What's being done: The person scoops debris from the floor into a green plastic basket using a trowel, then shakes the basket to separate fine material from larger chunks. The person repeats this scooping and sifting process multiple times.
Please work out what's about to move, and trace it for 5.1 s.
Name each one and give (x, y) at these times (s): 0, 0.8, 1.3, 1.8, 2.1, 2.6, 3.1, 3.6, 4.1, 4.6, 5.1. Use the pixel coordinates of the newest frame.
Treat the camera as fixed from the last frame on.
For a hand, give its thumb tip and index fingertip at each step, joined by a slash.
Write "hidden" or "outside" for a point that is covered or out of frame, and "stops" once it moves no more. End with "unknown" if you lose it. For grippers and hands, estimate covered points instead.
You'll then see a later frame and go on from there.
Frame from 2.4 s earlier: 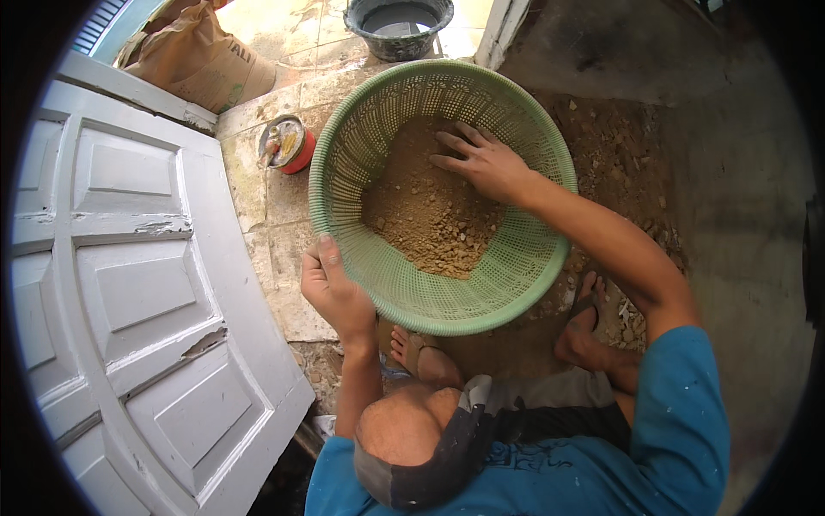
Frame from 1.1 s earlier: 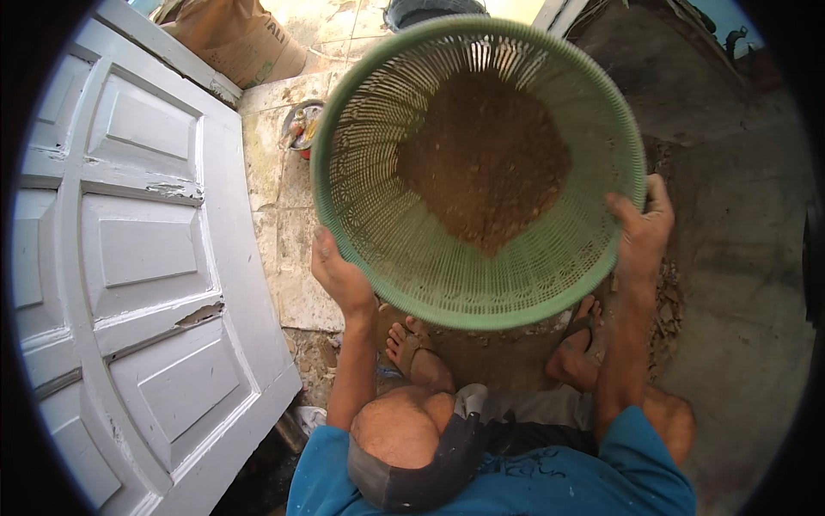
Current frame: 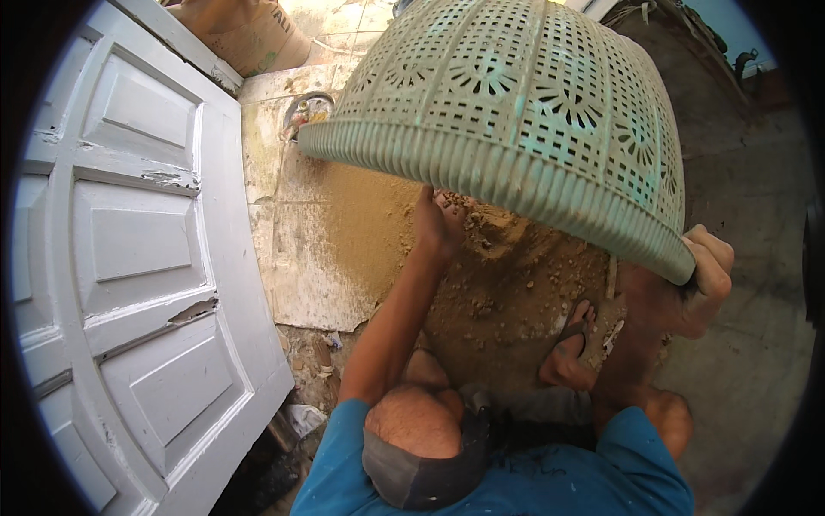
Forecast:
green plastic basket: (503, 129) (546, 166) (619, 90) (702, 233) (671, 255) (678, 286) (599, 247) (595, 303) stops
metal trowel: (612, 264) (612, 264) (612, 264) (612, 264) (612, 264) (612, 264) (612, 264) (612, 264) (620, 239) (611, 426) (628, 358)
left hand: (435, 178)/(442, 159) (408, 177)/(411, 167) (485, 218)/(474, 182) (473, 217)/(471, 186) (374, 291)/(363, 269) (352, 391)/(339, 381) (356, 403)/(345, 395) (370, 383)/(361, 378) (394, 330)/(384, 326) (574, 233)/(563, 215) (587, 268)/(587, 253)
right hand: (636, 228)/(687, 242) (707, 285)/(748, 289) (770, 149)/(777, 159) (747, 328)/(750, 336) (710, 335)/(713, 336) (694, 358)/(694, 356) (527, 208)/(523, 191) (496, 227)/(493, 224) (593, 255)/(600, 249) (591, 406)/(587, 415) (604, 341)/(597, 346)

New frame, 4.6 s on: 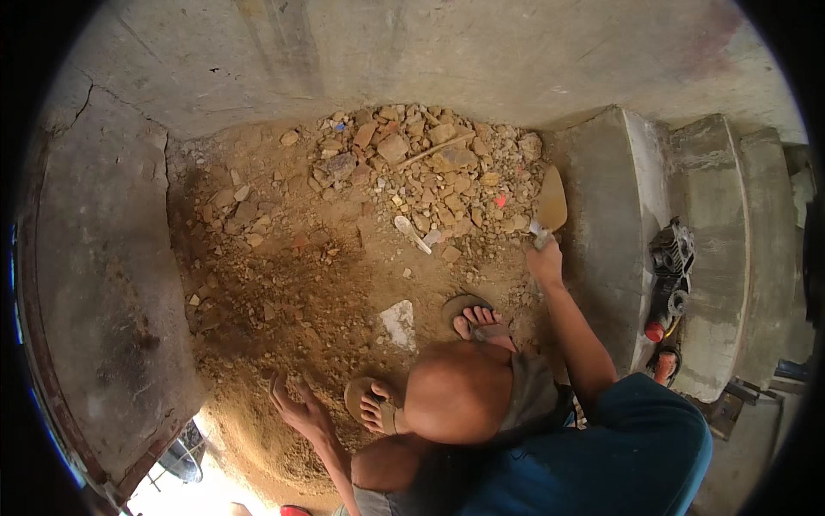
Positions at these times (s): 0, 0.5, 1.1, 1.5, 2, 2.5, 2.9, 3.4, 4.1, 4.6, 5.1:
metal trowel: (550, 209) (451, 199) (449, 158) (504, 199) (397, 170) (440, 174) (351, 186) (397, 233) (391, 156) (230, 192) (235, 212)
left hand: (298, 379)/(284, 375) (329, 352)/(313, 345) (287, 355)/(256, 351) (317, 323)/(288, 313) (304, 332)/(276, 322) (331, 331)/(305, 320) (325, 334)/(300, 324) (332, 334)/(305, 326) (314, 345)/(288, 339) (314, 350)/(289, 347) (310, 356)/(285, 352)
right hand: (517, 238)/(529, 233) (425, 231)/(434, 231) (440, 209)/(444, 209) (468, 237)/(476, 238) (390, 228)/(391, 221) (419, 212)/(426, 211) (368, 246)/(365, 234) (401, 276)/(401, 271) (383, 194)/(390, 200) (274, 217)/(284, 202) (274, 197)/(284, 171)

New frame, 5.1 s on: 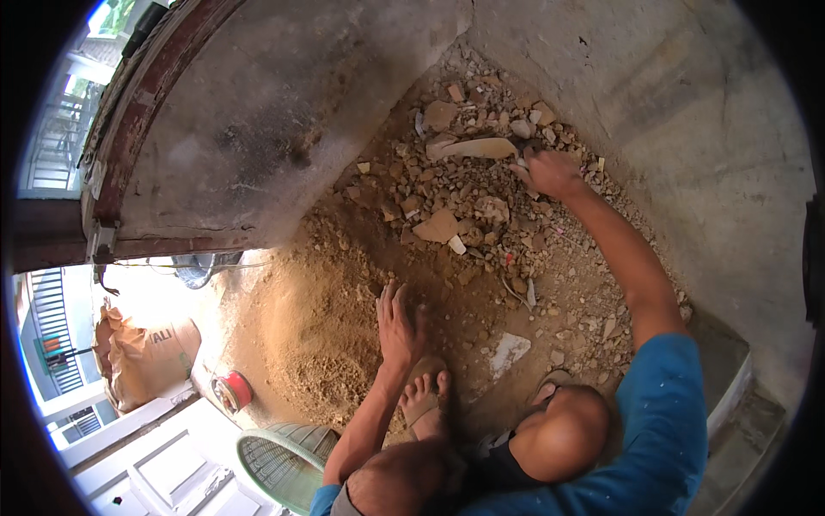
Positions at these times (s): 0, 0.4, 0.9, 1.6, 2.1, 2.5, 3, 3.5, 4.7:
metal trowel: (485, 148) (509, 108) (465, 114) (451, 184) (430, 198) (458, 170) (560, 198) (590, 232) (643, 350)
left hand: (421, 308)/(405, 285) (424, 299)/(405, 275) (390, 283)/(370, 260) (383, 246)/(369, 235) (401, 234)/(384, 217) (410, 240)/(395, 217) (416, 255)/(402, 232) (458, 286)/(447, 256) (443, 294)/(430, 266)
right hand: (515, 169)/(534, 158) (511, 124)/(526, 142) (465, 145)/(484, 158) (463, 221)/(480, 220) (451, 241)/(466, 237) (476, 215)/(493, 207) (561, 251)/(558, 251) (550, 253)/(554, 260) (591, 356)/(602, 342)

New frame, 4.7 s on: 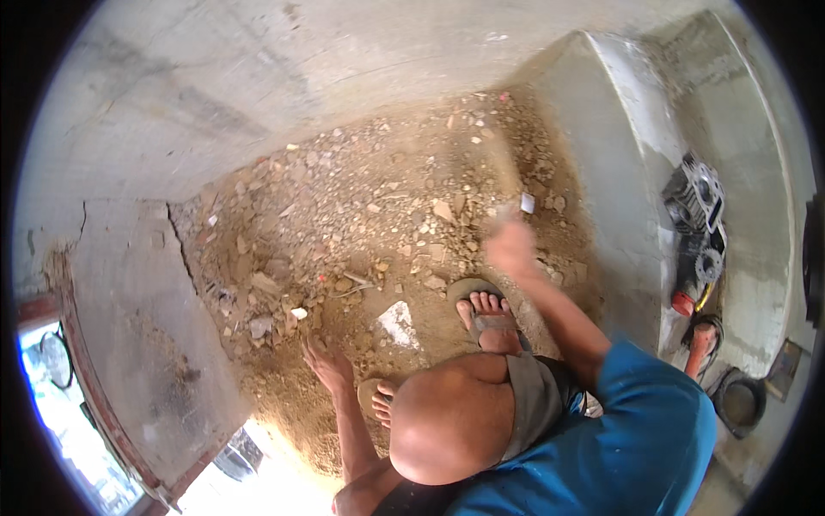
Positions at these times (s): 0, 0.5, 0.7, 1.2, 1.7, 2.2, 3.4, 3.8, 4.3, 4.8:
metal trowel: (503, 174) (316, 268) (379, 216) (304, 217) (282, 196) (239, 268) (246, 239) (236, 251) (225, 220) (231, 239)
left hand: (329, 338)/(307, 332) (327, 325)/(304, 317) (325, 339)/(301, 336) (336, 325)/(311, 320) (328, 334)/(305, 330) (317, 349)/(299, 349) (265, 318)/(237, 321) (258, 324)/(241, 320) (257, 324)/(241, 320) (247, 304)/(223, 313)
right hand: (464, 240)/(463, 219) (355, 309)/(351, 277) (392, 270)/(386, 254) (319, 258)/(329, 243) (294, 229)/(308, 226) (256, 263)/(266, 240) (271, 242)/(283, 224) (268, 263)/(278, 245) (273, 265)/(284, 248) (259, 260)/(275, 243)

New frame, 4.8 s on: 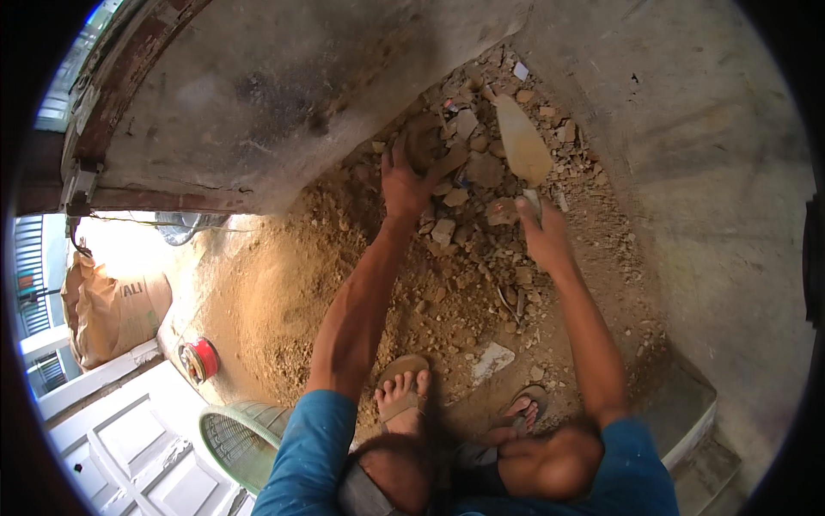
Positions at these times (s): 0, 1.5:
metal trowel: (523, 147) (417, 197)
left hand: (428, 170)/(401, 136) (405, 223)/(383, 191)
right hand: (520, 199)/(526, 201) (442, 240)/(466, 235)

